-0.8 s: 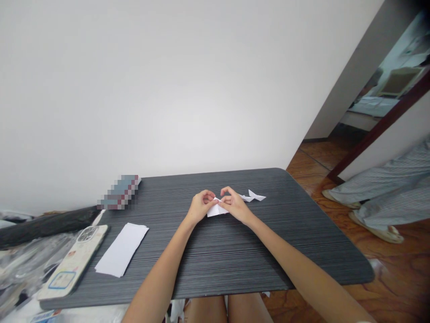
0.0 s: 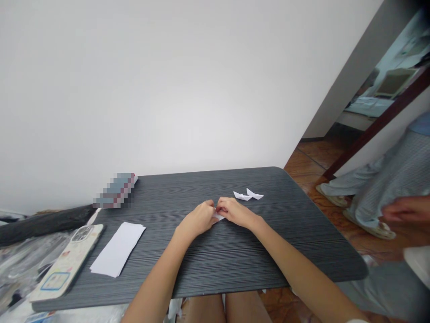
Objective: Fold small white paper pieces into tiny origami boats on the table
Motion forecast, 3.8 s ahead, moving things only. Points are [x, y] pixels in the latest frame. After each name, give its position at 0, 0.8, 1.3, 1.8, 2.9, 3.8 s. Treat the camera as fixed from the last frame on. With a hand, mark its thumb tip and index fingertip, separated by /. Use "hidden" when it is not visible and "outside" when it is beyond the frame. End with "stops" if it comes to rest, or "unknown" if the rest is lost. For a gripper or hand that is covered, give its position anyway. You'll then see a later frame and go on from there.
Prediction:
white origami boat: [242, 196] [242, 196] [242, 196] [238, 195] [212, 191] [212, 191]
white origami boat: [255, 195] [255, 195] hidden hidden [241, 190] [226, 192]
right hand: [219, 213]/[218, 216] [223, 216]/[221, 220] [240, 191]/[237, 190] [239, 201]/[235, 191] [239, 197]/[237, 191] [221, 218]/[217, 214]

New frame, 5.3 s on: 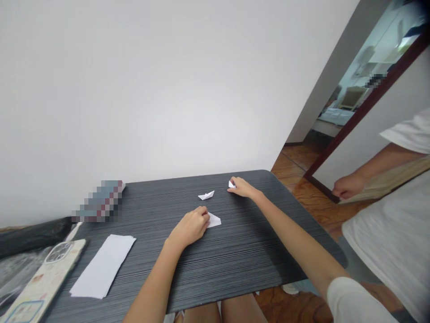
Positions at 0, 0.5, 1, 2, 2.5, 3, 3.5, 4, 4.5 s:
white origami boat: [206, 196] [205, 195] [219, 190] stops
white origami boat: [232, 185] [218, 184] stops
right hand: [228, 191]/[230, 187] [206, 198]/[203, 194] [218, 193]/[216, 187] [214, 218]/[213, 220] [214, 218]/[213, 219] [212, 221]/[210, 220] [212, 219]/[215, 220] [213, 220]/[216, 218] [213, 219]/[214, 210]

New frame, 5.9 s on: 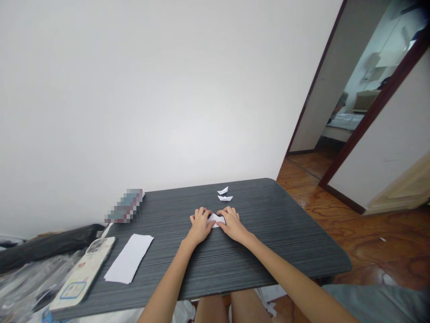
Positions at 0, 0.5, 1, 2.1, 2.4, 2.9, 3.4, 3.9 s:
left hand: [214, 221]/[213, 215] [213, 213]/[210, 207] [213, 214]/[214, 215] [210, 211]/[213, 209] [209, 214]/[211, 213] [208, 212]/[210, 208] [213, 216]/[218, 213] [214, 214]/[218, 212]
right hand: [218, 223]/[217, 216] [214, 215]/[215, 218] [216, 217]/[217, 221] [219, 210]/[214, 210] [222, 213]/[217, 213] [220, 210]/[217, 206] [221, 211]/[215, 209] [221, 212]/[216, 210]

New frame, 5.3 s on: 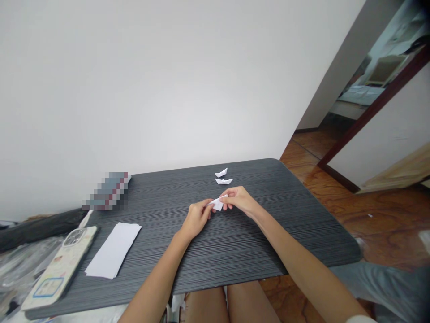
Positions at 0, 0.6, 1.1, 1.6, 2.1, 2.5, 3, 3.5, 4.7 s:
folded white paper piece: [218, 204] [217, 207] [220, 202] [213, 195] [212, 198] [212, 199] [217, 200] [215, 201] [220, 196]
left hand: [214, 205]/[218, 207] [216, 205]/[219, 215] [210, 202]/[215, 199] [208, 200]/[209, 200] [213, 203]/[213, 199] [214, 202]/[213, 197] [213, 205]/[217, 202] [211, 202]/[213, 197] [206, 201]/[208, 187]
right hand: [219, 200]/[219, 200] [216, 201]/[219, 204] [221, 192]/[220, 194] [219, 195]/[220, 200] [216, 201]/[215, 205] [216, 201]/[216, 204] [219, 198]/[216, 195] [217, 196]/[221, 207] [223, 186]/[226, 199]

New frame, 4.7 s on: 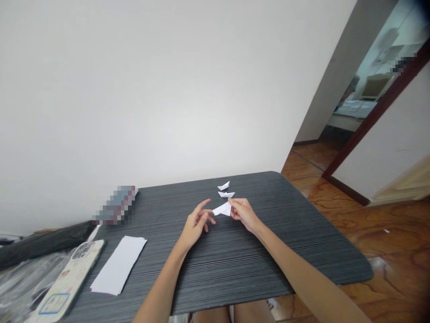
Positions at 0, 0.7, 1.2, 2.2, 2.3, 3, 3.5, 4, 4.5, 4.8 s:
folded white paper piece: [224, 209] [218, 207] [216, 207] [215, 207] [214, 207] [218, 213] [216, 214] [215, 211] [218, 210] [219, 213]
left hand: [211, 214]/[212, 201] [212, 212]/[215, 208] [208, 209]/[215, 210] [209, 214]/[211, 211] [212, 215]/[212, 211] [212, 214]/[208, 206] [210, 212]/[211, 211] [210, 214]/[209, 212] [211, 213]/[211, 212] [212, 214]/[214, 213]
right hand: [226, 199]/[230, 212] [219, 212]/[217, 206] [220, 208]/[218, 210] [221, 211]/[218, 210] [222, 212]/[219, 210] [221, 215]/[217, 215] [220, 215]/[214, 214] [226, 208]/[222, 207] [225, 208]/[226, 204] [225, 209]/[225, 202]

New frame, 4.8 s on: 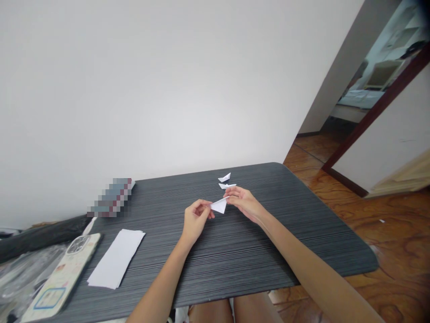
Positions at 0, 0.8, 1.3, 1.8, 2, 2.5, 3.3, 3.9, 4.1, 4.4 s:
folded white paper piece: [220, 205] [219, 204] [214, 199] [215, 198] [215, 198] [216, 203] [217, 206] stops
left hand: [212, 206]/[214, 205] [208, 204]/[210, 202] [207, 201]/[207, 202] [208, 203]/[207, 202] [209, 202]/[207, 201] [208, 208]/[210, 208] [210, 218]/[214, 216] [207, 226]/[215, 213] [210, 220]/[216, 210] [219, 217]/[219, 209]
right hand: [226, 201]/[226, 193] [227, 201]/[226, 199] [223, 199]/[223, 199] [223, 198]/[226, 198] [224, 197]/[227, 198] [225, 203]/[224, 203] [229, 210]/[222, 211] [234, 218]/[222, 207] stops

